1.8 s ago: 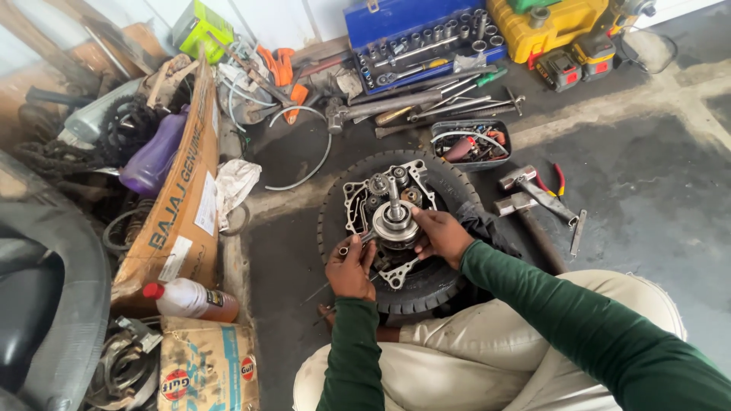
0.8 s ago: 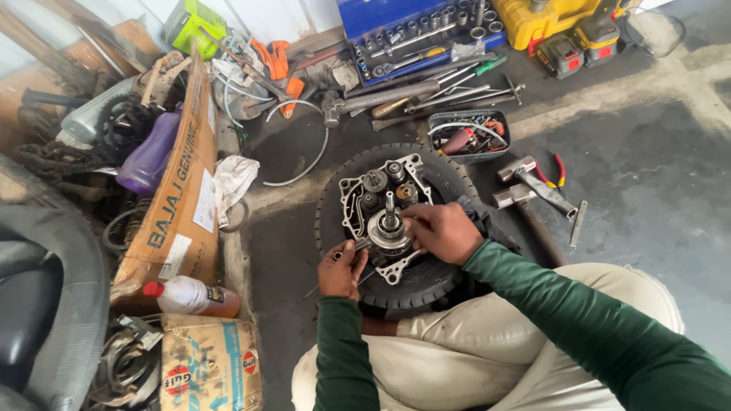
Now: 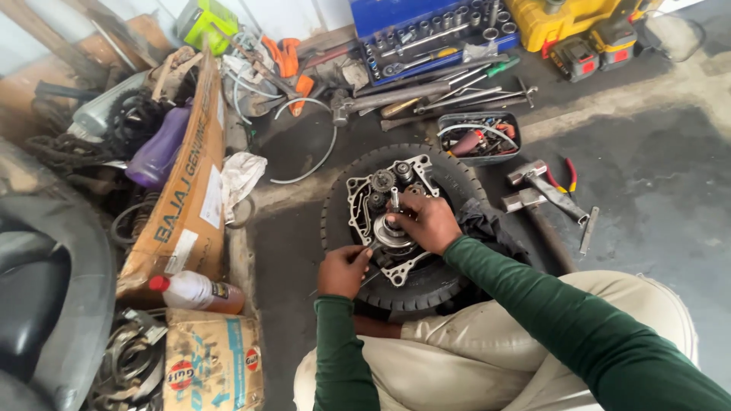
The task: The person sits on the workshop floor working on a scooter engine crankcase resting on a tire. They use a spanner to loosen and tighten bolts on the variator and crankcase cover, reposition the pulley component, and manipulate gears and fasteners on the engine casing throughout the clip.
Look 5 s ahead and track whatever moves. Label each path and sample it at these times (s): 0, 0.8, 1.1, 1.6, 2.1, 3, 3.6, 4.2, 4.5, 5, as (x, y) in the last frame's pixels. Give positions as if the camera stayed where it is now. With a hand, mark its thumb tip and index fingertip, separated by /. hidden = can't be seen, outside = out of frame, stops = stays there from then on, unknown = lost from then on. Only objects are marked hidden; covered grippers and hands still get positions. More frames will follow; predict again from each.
steel crankshaft with round flywheels and connecting rod: (391, 231) (387, 233) (387, 233) (387, 231) (384, 233) (383, 234) (379, 234) stops
right hand: (389, 220)/(391, 206) (386, 232)/(389, 218) (388, 231)/(385, 218) (384, 231)/(394, 220) (372, 225)/(379, 216) (368, 196)/(383, 224) (365, 193)/(382, 221) (363, 192)/(378, 218) (361, 194)/(374, 221) (370, 191)/(378, 218)

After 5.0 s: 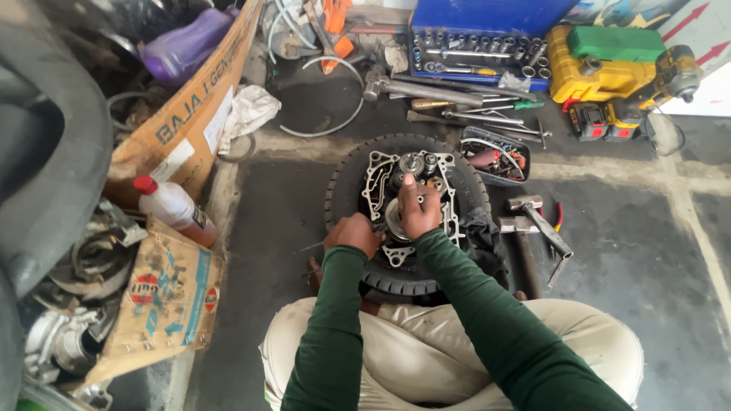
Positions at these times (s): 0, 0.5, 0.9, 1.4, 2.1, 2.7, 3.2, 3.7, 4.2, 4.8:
left hand: (384, 237)/(369, 235) (383, 235)/(371, 233) (382, 239)/(370, 238) (384, 235)/(364, 238) (380, 239)/(367, 225) (373, 240)/(367, 228) (384, 242)/(371, 226) (381, 240)/(370, 225) (373, 245)/(377, 231) (370, 247)/(373, 233)
right hand: (407, 179)/(403, 208) (407, 181)/(404, 210) (387, 193)/(394, 218) (404, 178)/(404, 207) (400, 199)/(403, 202) (414, 232)/(400, 196) (427, 207)/(433, 194) (418, 215)/(416, 188) (416, 210)/(414, 194) (417, 212)/(423, 198)

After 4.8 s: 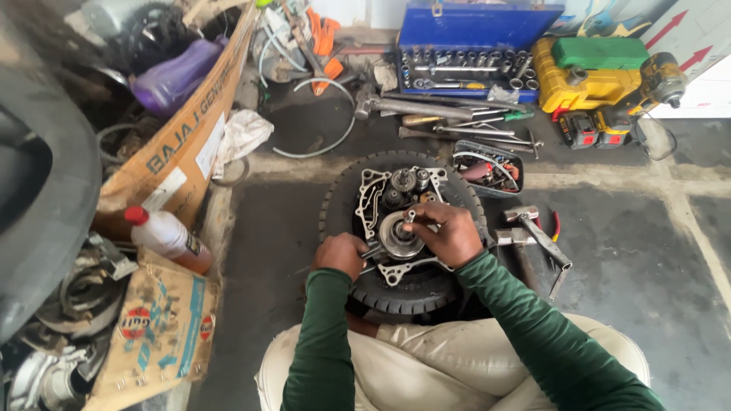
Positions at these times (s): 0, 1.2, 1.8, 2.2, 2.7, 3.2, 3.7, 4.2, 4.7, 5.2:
steel crankshaft with round flywheels and connecting rod: (400, 235) (397, 240) (397, 238) (397, 245) (399, 247) (415, 247) stops
left hand: (362, 263)/(365, 248) (392, 198)/(391, 228) (373, 203)/(381, 232) (384, 196)/(389, 227) (391, 207)/(392, 213) (403, 232)/(411, 221) (409, 234)/(401, 221) (409, 231)/(404, 221) (406, 234)/(411, 209) (413, 229)/(398, 221)
right hand: (407, 228)/(411, 214) (469, 274)/(468, 263) (462, 276)/(462, 266) (458, 279)/(458, 270) (446, 276)/(446, 268) (449, 279)/(449, 269) (446, 278)/(446, 270) (443, 282)/(444, 273) (440, 283)/(443, 275) (438, 287)/(441, 276)

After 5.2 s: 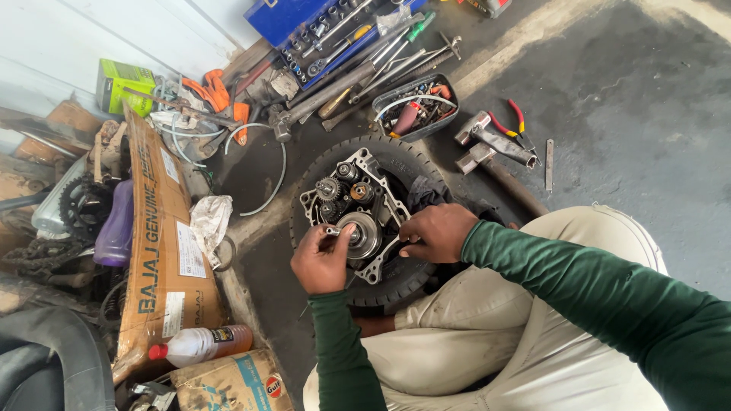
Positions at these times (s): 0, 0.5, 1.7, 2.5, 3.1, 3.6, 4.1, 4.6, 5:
left hand: (350, 227)/(334, 229) (346, 220)/(333, 221) (343, 229)/(338, 222) (348, 243)/(331, 239) (339, 279)/(333, 263) (336, 286)/(332, 268) (335, 283)/(331, 268) (347, 202)/(354, 203) (321, 204)/(349, 218)

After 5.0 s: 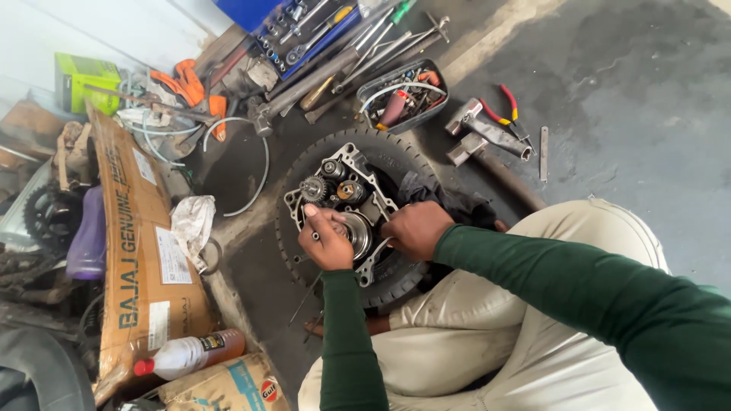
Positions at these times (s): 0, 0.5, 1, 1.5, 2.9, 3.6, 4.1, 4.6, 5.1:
steel crankshaft with round flywheels and connecting rod: (352, 235) (350, 240) (313, 259) (295, 281) (296, 265) (288, 251) stops
left hand: (309, 208)/(338, 220) (305, 216)/(337, 229) (224, 277)/(266, 277) (194, 296)/(238, 297) (227, 258)/(272, 263) (231, 252)/(273, 258) (250, 239)/(280, 247) (251, 242)/(287, 239) (258, 237)/(294, 237)
right hand: (393, 247)/(391, 237) (391, 245)/(387, 240) (394, 242)/(393, 236) (393, 244)/(392, 236) (390, 243)/(390, 232) (387, 241)/(379, 229) stops

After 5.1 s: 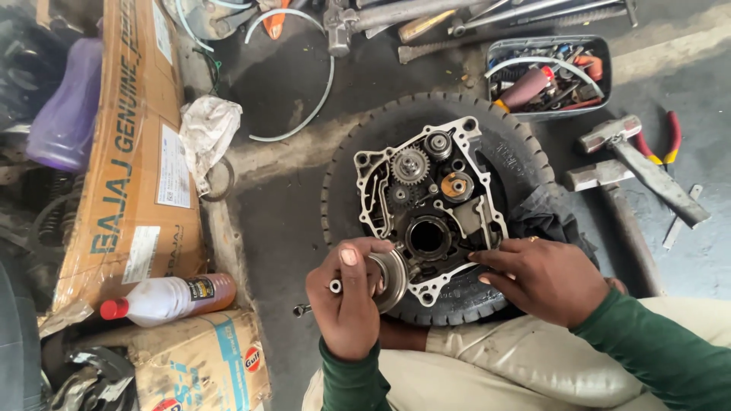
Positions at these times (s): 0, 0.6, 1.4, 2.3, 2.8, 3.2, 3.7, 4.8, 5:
steel crankshaft with round flywheels and connecting rod: (380, 277) (361, 288) (420, 264) (431, 257) (429, 254) (435, 254) (435, 256) (442, 262) (441, 265)
left hand: (345, 247)/(384, 250) (243, 278)/(293, 282) (315, 283)/(357, 277) (355, 254)/(382, 257) (360, 250)/(384, 251) (375, 240)/(394, 248) (408, 244)/(411, 254) (409, 268)/(418, 239) (405, 272)/(417, 234)
right hand: (487, 281)/(472, 255) (489, 279)/(479, 258) (477, 306)/(486, 272) (476, 334)/(480, 334) (476, 336)/(478, 333) (472, 336)/(477, 329) (465, 338)/(477, 327) (476, 316)/(487, 298) (512, 262)/(512, 245)

